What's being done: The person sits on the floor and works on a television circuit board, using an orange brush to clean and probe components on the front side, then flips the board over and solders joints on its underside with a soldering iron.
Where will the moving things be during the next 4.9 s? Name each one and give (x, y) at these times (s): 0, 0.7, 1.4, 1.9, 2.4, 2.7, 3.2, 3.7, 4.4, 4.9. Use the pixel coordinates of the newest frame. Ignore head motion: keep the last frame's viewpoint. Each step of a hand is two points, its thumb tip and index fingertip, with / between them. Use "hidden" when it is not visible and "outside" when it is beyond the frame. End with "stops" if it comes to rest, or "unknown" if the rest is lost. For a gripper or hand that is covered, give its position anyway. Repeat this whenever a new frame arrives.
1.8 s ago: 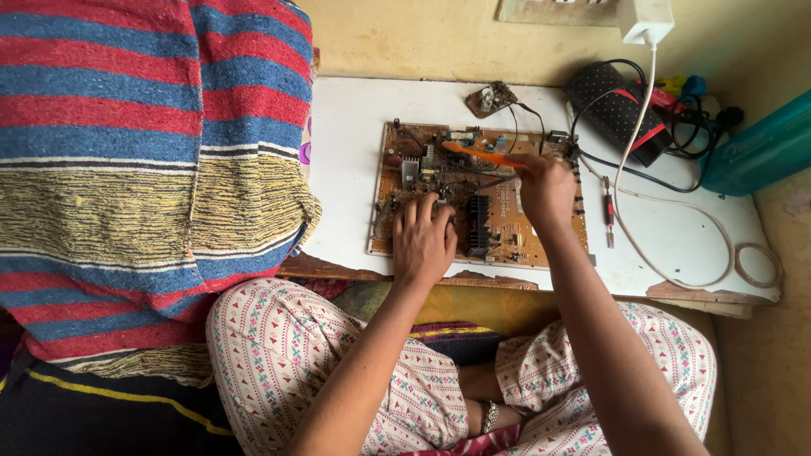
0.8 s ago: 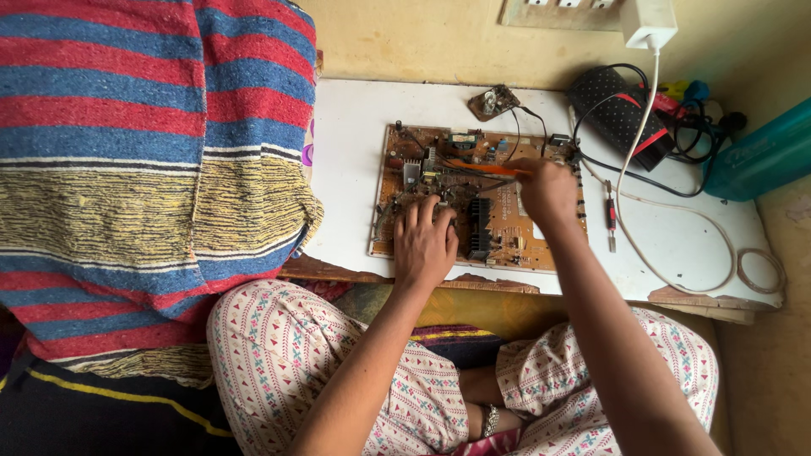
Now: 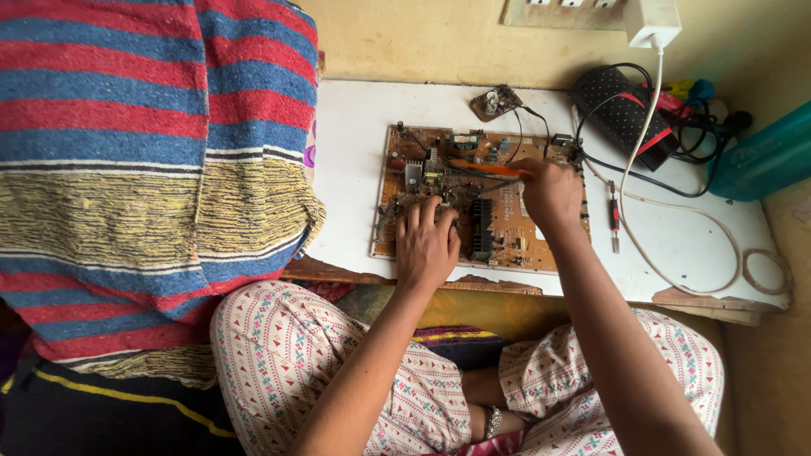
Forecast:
orange toothbrush: (497, 170) (506, 172) (494, 173) (493, 170) (529, 156) (495, 157) (500, 163) (479, 145) (466, 163) (460, 161)
right hand: (524, 169)/(511, 166) (532, 171)/(521, 168) (521, 172)/(508, 171) (521, 171)/(507, 167) (554, 179)/(546, 168) (504, 166)/(500, 159) (515, 176)/(507, 168) (506, 153)/(490, 145) (489, 164)/(481, 173) (484, 167)/(470, 168)

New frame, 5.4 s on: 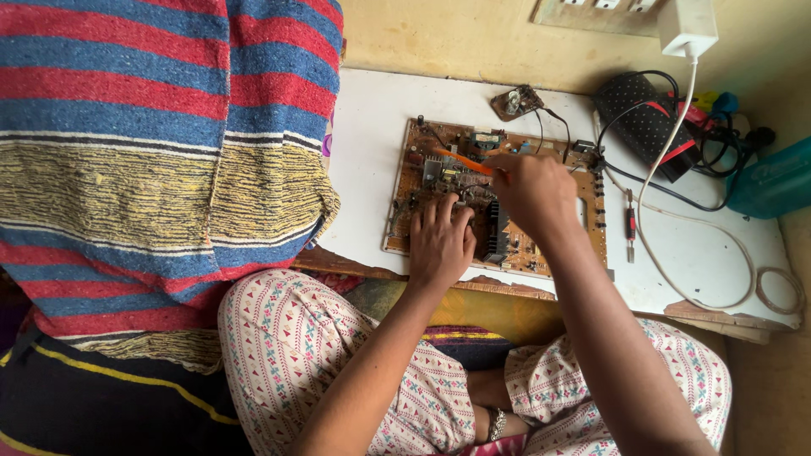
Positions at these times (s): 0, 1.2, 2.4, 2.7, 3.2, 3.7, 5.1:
orange toothbrush: (474, 165) (474, 157) (465, 154) (500, 148) (493, 162) (492, 146) (496, 141)
right hand: (503, 172)/(489, 168) (493, 156)/(482, 157) (495, 147)/(494, 158) (515, 147)/(513, 143) (505, 189)/(489, 168) (490, 140)/(489, 142) (498, 134)/(494, 134)

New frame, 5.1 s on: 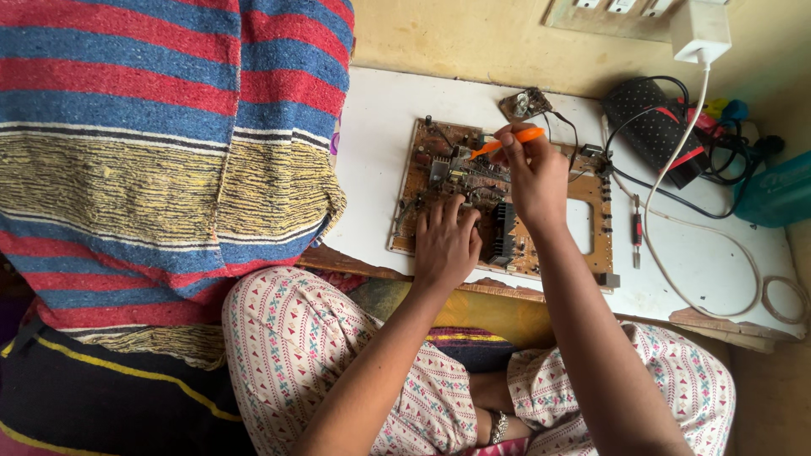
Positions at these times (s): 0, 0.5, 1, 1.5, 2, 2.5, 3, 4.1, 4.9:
orange toothbrush: (503, 143) (497, 145) (468, 145) (467, 160) (442, 154) (392, 167) (390, 180) (387, 179) (402, 231)
brown television circuit board: (503, 201) (503, 201) (503, 201) (503, 201) (503, 201) (503, 201) (518, 209) (507, 207) (505, 208)
left hand: (471, 231)/(469, 215) (470, 231)/(469, 217) (474, 230)/(471, 213) (475, 229)/(474, 212) (441, 199)/(438, 169) (382, 191)/(382, 163) (368, 203)/(377, 184) (357, 195)/(375, 173) (386, 267)/(385, 238)
right hand: (505, 136)/(501, 136) (497, 138)/(492, 138) (481, 148)/(479, 140) (481, 157)/(486, 154) (465, 176)/(464, 150) (429, 207)/(430, 157) (471, 218)/(478, 184) (469, 210)/(473, 199) (468, 207)/(473, 197)

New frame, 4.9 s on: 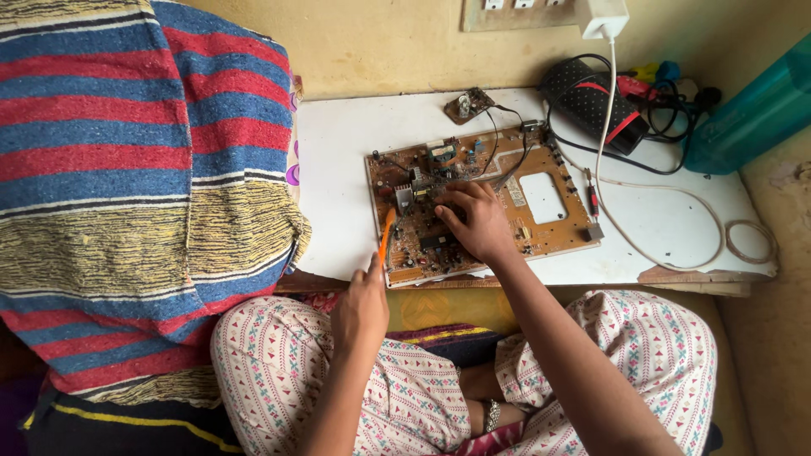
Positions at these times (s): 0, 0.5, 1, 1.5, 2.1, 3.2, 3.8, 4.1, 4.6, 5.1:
orange toothbrush: (384, 243) (399, 241) (404, 263) (395, 227) (396, 228) (377, 236) (375, 239) (408, 221) (401, 222) (376, 234)
left hand: (374, 280)/(369, 253) (410, 272)/(390, 242) (380, 301)/(382, 272) (364, 241)/(373, 228) (373, 231)/(375, 225) (356, 248)/(354, 242) (360, 256)/(359, 239) (389, 243)/(395, 228) (381, 243)/(389, 228) (359, 251)/(366, 239)
right hand: (439, 209)/(444, 199) (440, 211)/(441, 197) (437, 200)/(436, 191) (432, 194)/(432, 188) stops

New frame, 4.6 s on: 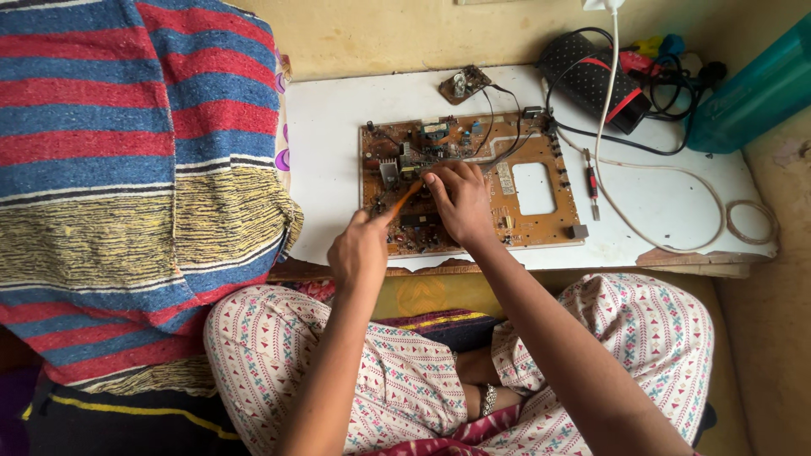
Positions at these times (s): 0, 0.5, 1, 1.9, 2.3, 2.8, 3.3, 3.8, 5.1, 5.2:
orange toothbrush: (397, 206) (371, 219) (356, 231) (376, 236) (360, 247) (376, 250) (374, 259) (368, 254) (387, 220) (391, 219)
left hand: (376, 228)/(384, 213) (354, 237)/(361, 225) (341, 245)/(350, 228) (358, 252)/(367, 239) (346, 265)/(351, 248) (361, 264)/(363, 253) (358, 270)/(362, 260) (352, 266)/(354, 253) (383, 236)/(378, 213) (386, 236)/(399, 226)
right hand: (428, 175)/(429, 173) (430, 174)/(430, 173) (431, 173)/(429, 172) (435, 170)/(432, 168) (434, 170)/(432, 169) (435, 169)/(432, 169) (436, 169)/(433, 169) (435, 169)/(432, 170) (442, 167)/(435, 165) (444, 199)/(424, 184)

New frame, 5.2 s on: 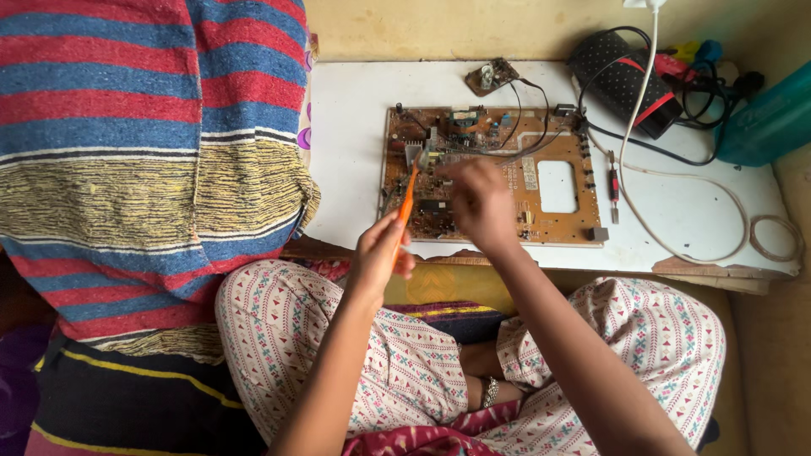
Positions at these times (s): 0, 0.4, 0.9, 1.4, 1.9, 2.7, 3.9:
orange toothbrush: (405, 208) (477, 190) (486, 225) (474, 241) (471, 246) (489, 248) (490, 257)
left hand: (399, 224)/(412, 216) (423, 215)/(418, 195) (427, 222)/(407, 185) (427, 222)/(406, 186) (431, 216)/(409, 183) (416, 218)/(403, 184) (407, 212)/(397, 180)
right hand: (461, 192)/(442, 175) (476, 201)/(467, 187) (487, 233)/(488, 229) (481, 253)/(474, 238) (481, 262)/(472, 245) (498, 261)/(487, 247) (502, 266)/(487, 254)

